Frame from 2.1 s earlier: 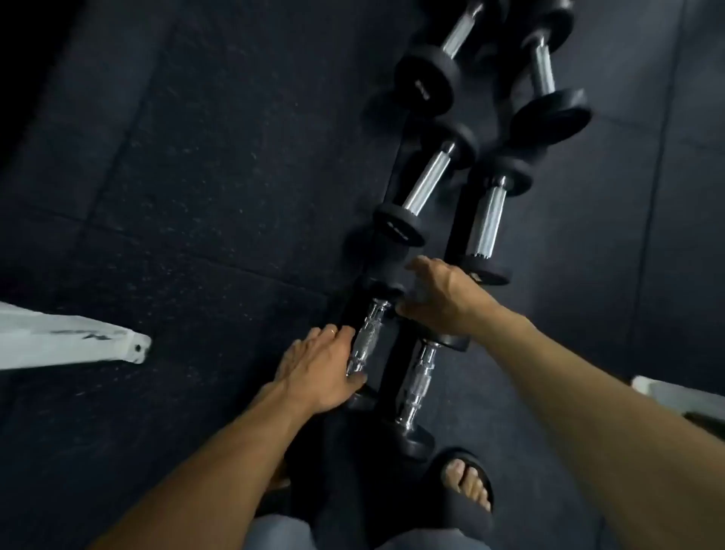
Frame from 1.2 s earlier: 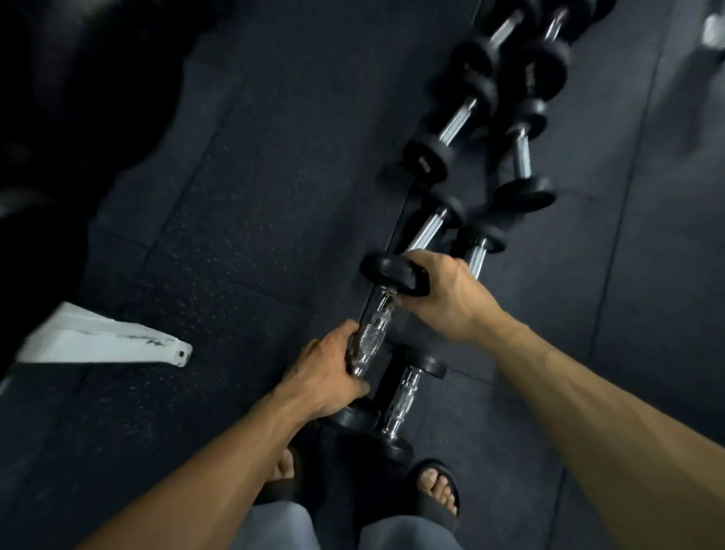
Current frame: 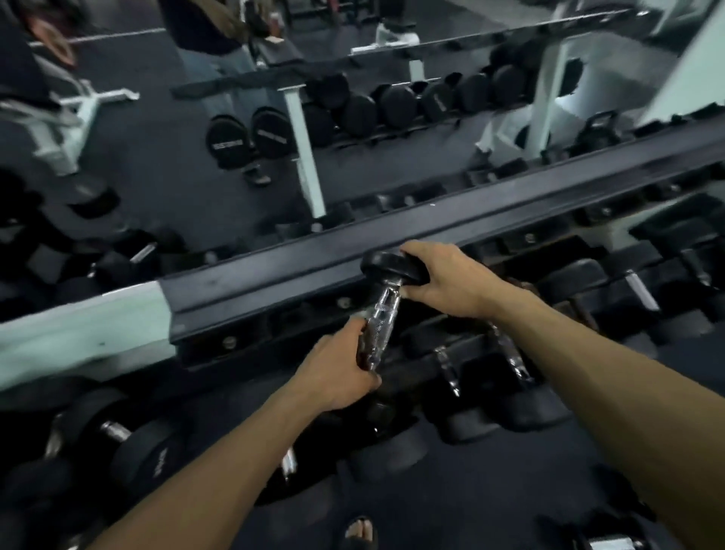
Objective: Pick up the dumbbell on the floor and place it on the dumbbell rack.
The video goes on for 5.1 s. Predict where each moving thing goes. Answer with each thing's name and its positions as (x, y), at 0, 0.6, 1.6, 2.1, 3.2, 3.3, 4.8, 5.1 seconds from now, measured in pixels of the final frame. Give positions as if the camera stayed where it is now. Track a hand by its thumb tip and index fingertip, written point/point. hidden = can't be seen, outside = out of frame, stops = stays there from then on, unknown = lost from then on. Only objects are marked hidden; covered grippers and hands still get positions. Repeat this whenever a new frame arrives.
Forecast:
small black dumbbell with contoured chrome handle: (381, 329) (212, 283) stops
left hand: (380, 380)/(374, 336) (225, 315)/(211, 295) (240, 296)/(222, 281) (488, 482)/(467, 425) outside outside outside outside
right hand: (400, 290)/(399, 271) (217, 245)/(201, 230) (265, 258)/(263, 224) (517, 437)/(521, 378) outside outside outside outside

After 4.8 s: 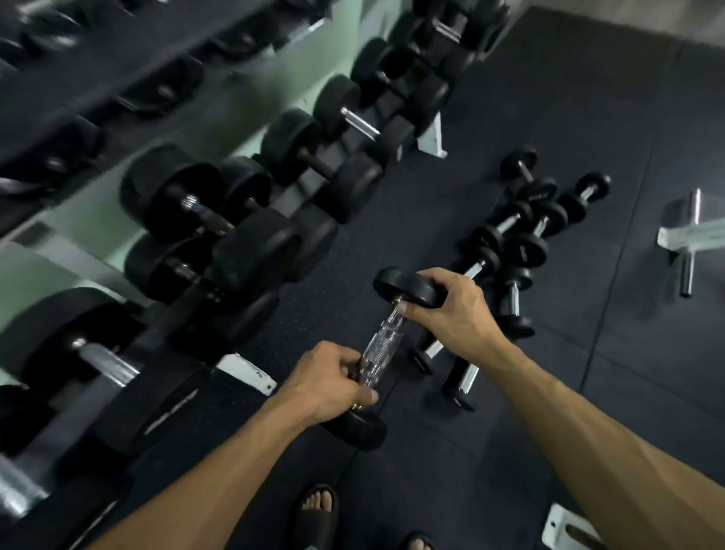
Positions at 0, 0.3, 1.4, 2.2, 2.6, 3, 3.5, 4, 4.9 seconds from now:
small black dumbbell with contoured chrome handle: (381, 349) (266, 297) outside outside outside stops
left hand: (376, 398)/(367, 388) (269, 366)/(261, 351) outside outside outside outside (390, 285)/(373, 239) (484, 309)/(468, 292) (437, 358)/(431, 346)
right hand: (397, 309)/(407, 289) (270, 234)/(275, 204) outside outside outside outside (426, 209)/(440, 158) (520, 276)/(528, 255) (455, 330)/(457, 321)

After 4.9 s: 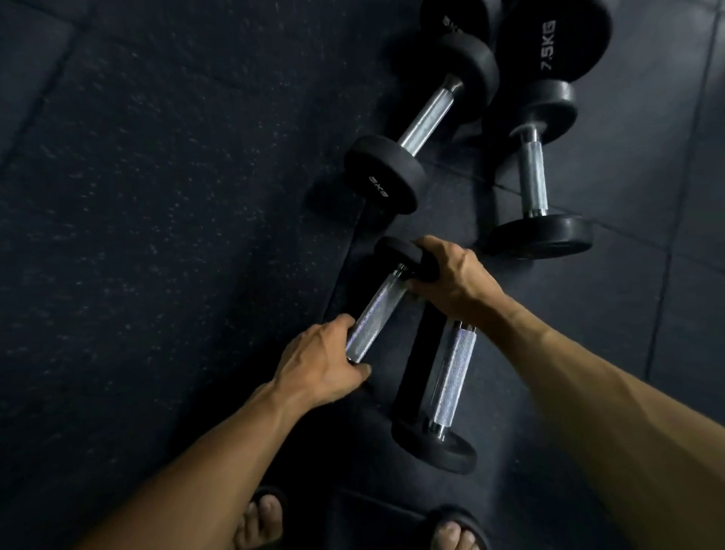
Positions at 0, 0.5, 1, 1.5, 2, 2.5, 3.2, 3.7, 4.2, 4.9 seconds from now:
left hand: (372, 366)/(356, 328) (351, 370)/(357, 342) unknown
right hand: (408, 284)/(411, 255) (421, 266)/(416, 236) unknown

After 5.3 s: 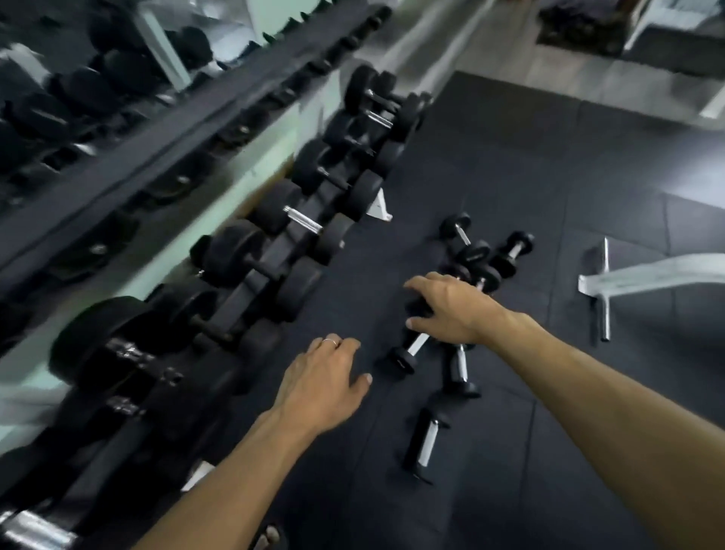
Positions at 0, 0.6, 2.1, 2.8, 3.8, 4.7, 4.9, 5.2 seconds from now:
small black dumbbell with straight chrome handle: (427, 443) (427, 443) (430, 415) (435, 331) (137, 151) (37, 197) stops
left hand: (375, 366)/(360, 332) (440, 416)/(433, 401) (425, 438)/(422, 413) (427, 366)/(425, 335) (163, 203)/(146, 174) (80, 218)/(48, 214) (80, 222)/(47, 220) (76, 217)/(52, 218)
right hand: (405, 320)/(405, 281) (469, 385)/(473, 364) (438, 393)/(440, 385) (448, 299)/(449, 288) (140, 109)/(131, 95) (9, 172)/outside stops

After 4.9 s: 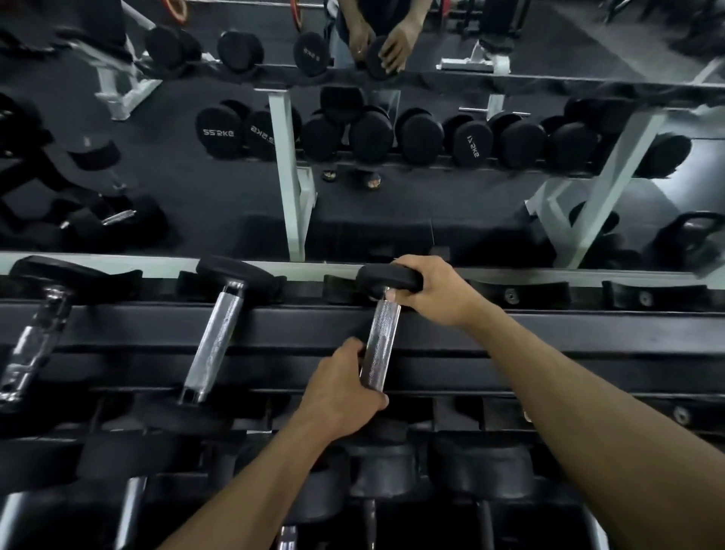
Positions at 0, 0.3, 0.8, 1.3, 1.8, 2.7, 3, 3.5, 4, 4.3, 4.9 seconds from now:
left hand: (386, 399)/(370, 354) (389, 395)/(373, 364) (433, 412)/(417, 365) outside outside outside outside outside outside outside outside
right hand: (388, 294)/(385, 281) (392, 294)/(391, 282) (462, 342)/(473, 307) outside outside outside outside outside outside outside outside

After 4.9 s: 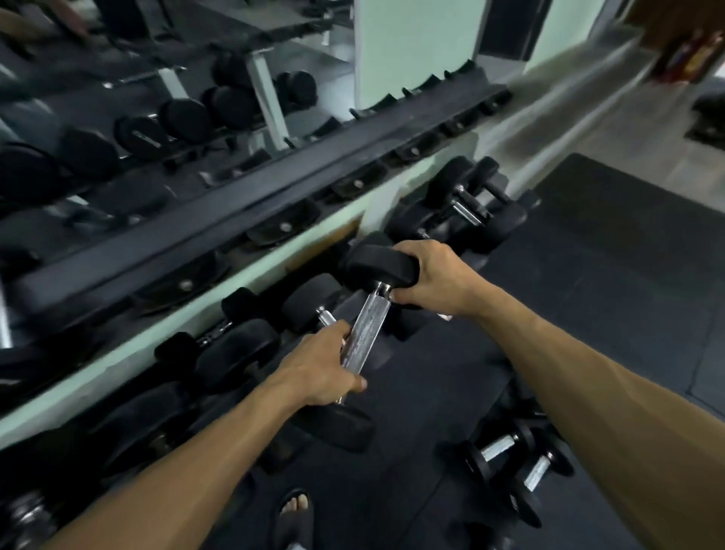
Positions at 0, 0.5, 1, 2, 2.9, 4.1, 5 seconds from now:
black 5 kg dumbbell with chrome handle: (365, 335) (172, 235) (138, 220) (117, 199) hidden hidden hidden
black 5 kg dumbbell with chrome handle: outside outside outside outside outside outside (493, 539)
left hand: (368, 384)/(354, 348) (201, 277)/(181, 255) (170, 241)/(143, 235) (175, 213)/(161, 193) (545, 452)/(522, 408) outside outside/(492, 531)
right hand: (391, 296)/(387, 272) (193, 196)/(184, 182) (145, 192)/(128, 181) (177, 176)/(180, 136) (571, 399)/(570, 352) outside/(491, 531) (503, 514)/(504, 497)

